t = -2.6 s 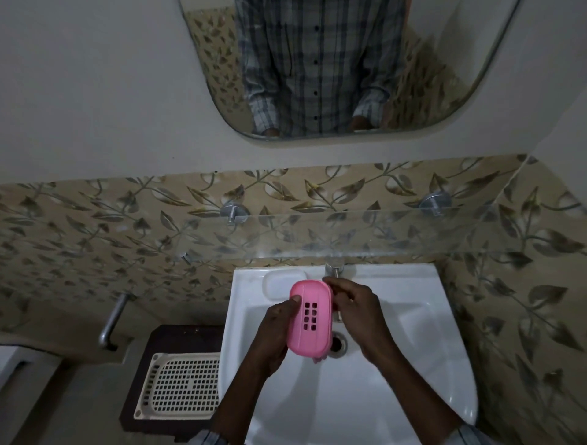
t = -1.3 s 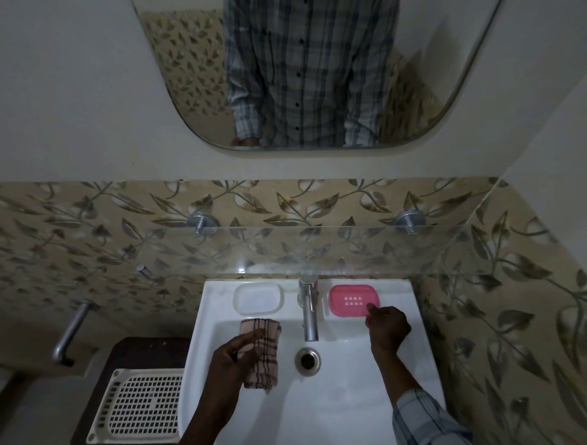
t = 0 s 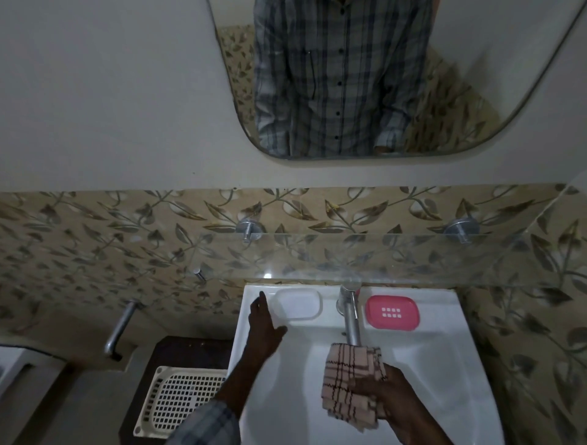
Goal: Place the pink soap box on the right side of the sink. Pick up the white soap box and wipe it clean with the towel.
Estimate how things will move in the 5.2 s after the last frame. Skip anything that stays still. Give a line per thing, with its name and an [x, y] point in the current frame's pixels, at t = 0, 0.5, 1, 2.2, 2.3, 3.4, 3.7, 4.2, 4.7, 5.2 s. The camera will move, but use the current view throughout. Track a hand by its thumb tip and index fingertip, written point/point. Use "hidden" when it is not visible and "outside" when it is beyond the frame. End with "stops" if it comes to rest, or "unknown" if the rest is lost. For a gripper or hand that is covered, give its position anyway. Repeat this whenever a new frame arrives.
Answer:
white soap box half with decorated top: [296, 304] [297, 309] [313, 344] [321, 350] [306, 341] [310, 333] [310, 331] [318, 337] [324, 337] [315, 343]
plaid towel: [352, 384] [357, 376] [363, 351] [371, 362] [368, 364] [328, 353] [338, 337] [327, 366] [345, 345] [325, 350]
left hand: [286, 329]/[262, 292] [291, 331]/[277, 291] [298, 367]/[312, 319] [316, 367]/[317, 312] [311, 351]/[302, 301] [305, 297]/[328, 312] [317, 331]/[301, 286] [316, 300]/[339, 326] [325, 332]/[318, 298] [312, 316]/[335, 331]
right hand: [348, 396]/[344, 373] [354, 383]/[350, 364] [360, 350]/[357, 335] [362, 366]/[361, 349] [363, 367]/[361, 348] [320, 351]/[309, 344] [326, 323]/[317, 313] [331, 366]/[322, 359] [319, 337]/[320, 323] [314, 355]/[310, 343]

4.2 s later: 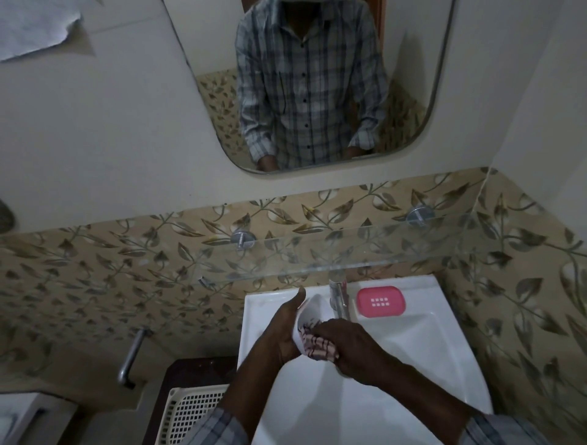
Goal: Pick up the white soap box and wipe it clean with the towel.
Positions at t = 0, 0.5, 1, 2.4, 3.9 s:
white soap box half with decorated top: [309, 320] [311, 316] [308, 327] [304, 354] [304, 342]
plaid towel: [318, 343] [331, 322] [317, 332] [314, 314] [317, 315]
left hand: [304, 290]/[327, 311] [311, 310]/[305, 288] [303, 306]/[325, 317] [313, 344]/[317, 343] [290, 315]/[302, 321]
right hand: [322, 343]/[313, 337] [307, 317]/[308, 307] [307, 336]/[303, 328] [321, 328]/[305, 309] [313, 322]/[313, 313]

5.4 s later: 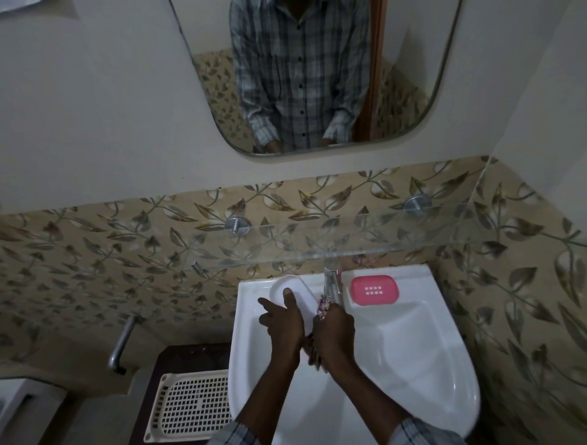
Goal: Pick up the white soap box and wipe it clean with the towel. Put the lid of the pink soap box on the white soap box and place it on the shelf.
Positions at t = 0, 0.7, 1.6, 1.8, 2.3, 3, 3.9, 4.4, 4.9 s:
white soap box half with decorated top: [297, 300] [293, 329] [306, 338] [295, 328] [272, 301] [316, 323] [344, 302] [359, 301] [350, 307]
plaid towel: [318, 323] [294, 314] [291, 304] [306, 321] [338, 331] [348, 337] [265, 278] [292, 283] [287, 285]
left hand: [290, 290]/[259, 296] [281, 295]/[305, 300] [289, 311]/[308, 310] [281, 308]/[303, 307] [267, 282]/[267, 285] [310, 304]/[332, 309] [273, 284]/[266, 277] [313, 313]/[295, 287] [309, 301]/[337, 314]
right hand: [319, 307]/[318, 316] [299, 304]/[304, 273] [294, 282]/[288, 285] [304, 301]/[291, 312] [333, 306]/[321, 312] [328, 327]/[337, 282] [334, 307]/[343, 285] [350, 304]/[355, 285] [361, 300]/[350, 299]

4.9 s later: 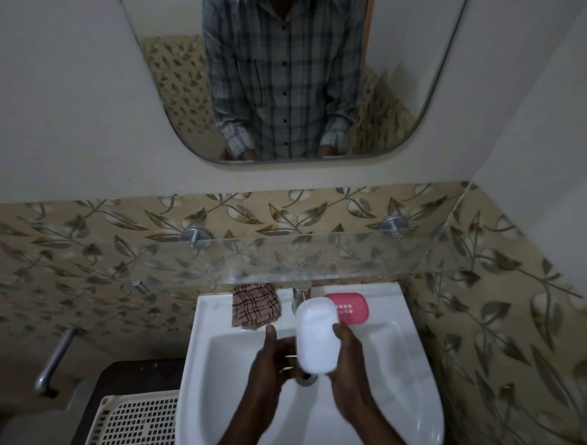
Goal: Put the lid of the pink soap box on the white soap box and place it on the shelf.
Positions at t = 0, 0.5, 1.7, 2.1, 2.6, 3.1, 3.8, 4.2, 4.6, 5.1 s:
pink soap box half with holes: [349, 308] [349, 308] [323, 318] [303, 324] [299, 326] [311, 309] [327, 308] [320, 291] [318, 261] [305, 270]
white soap box half with decorated top: [318, 335] [272, 338] [280, 329] [287, 327] [287, 328] [286, 318] [338, 291] [326, 315] [323, 292] [303, 246]
left hand: [273, 327]/[303, 341] [259, 323]/[278, 319] [279, 314]/[292, 309] [292, 315]/[297, 305] [281, 309]/[301, 308] [289, 322]/[282, 304] [267, 325]/[269, 325] [312, 328]/[306, 309] [304, 311]/[293, 281] [280, 244]/[277, 245]
right hand: [330, 327]/[319, 325] [288, 317]/[296, 353] [304, 318]/[327, 293] [297, 322]/[296, 303] [293, 321]/[292, 306] [307, 325]/[315, 313] [357, 297]/[357, 286] [346, 323]/[345, 307] [351, 298]/[358, 269] [323, 238]/[330, 244]

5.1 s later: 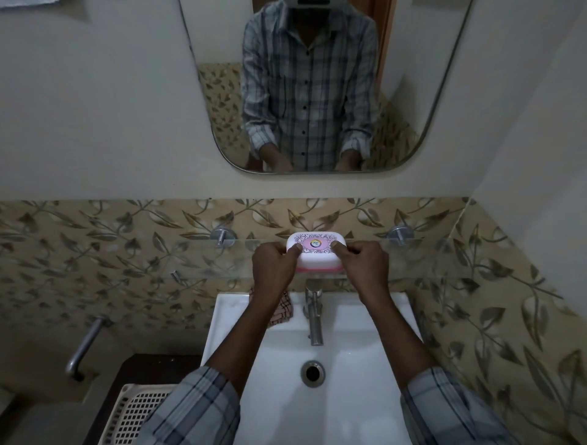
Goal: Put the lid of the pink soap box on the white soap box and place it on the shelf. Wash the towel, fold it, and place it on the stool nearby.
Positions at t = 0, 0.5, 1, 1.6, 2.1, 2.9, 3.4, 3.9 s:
plaid towel: [280, 309] [280, 309] [268, 294] [276, 300] [275, 326] [272, 347] [282, 361] [85, 352]
left hand: [297, 244]/[293, 246] [253, 288]/[265, 309] [275, 305]/[250, 302] [290, 301]/[280, 304] [306, 332]/[298, 309] [252, 322]/[259, 330] [255, 342]/[260, 343] [119, 337]/[125, 337]
right hand: [335, 241]/[341, 248] [349, 253]/[348, 263] [306, 328]/[300, 321] [283, 296]/[273, 311] [298, 302]/[281, 310] [328, 322]/[320, 326] [332, 342]/[324, 345] [208, 328]/[200, 333]

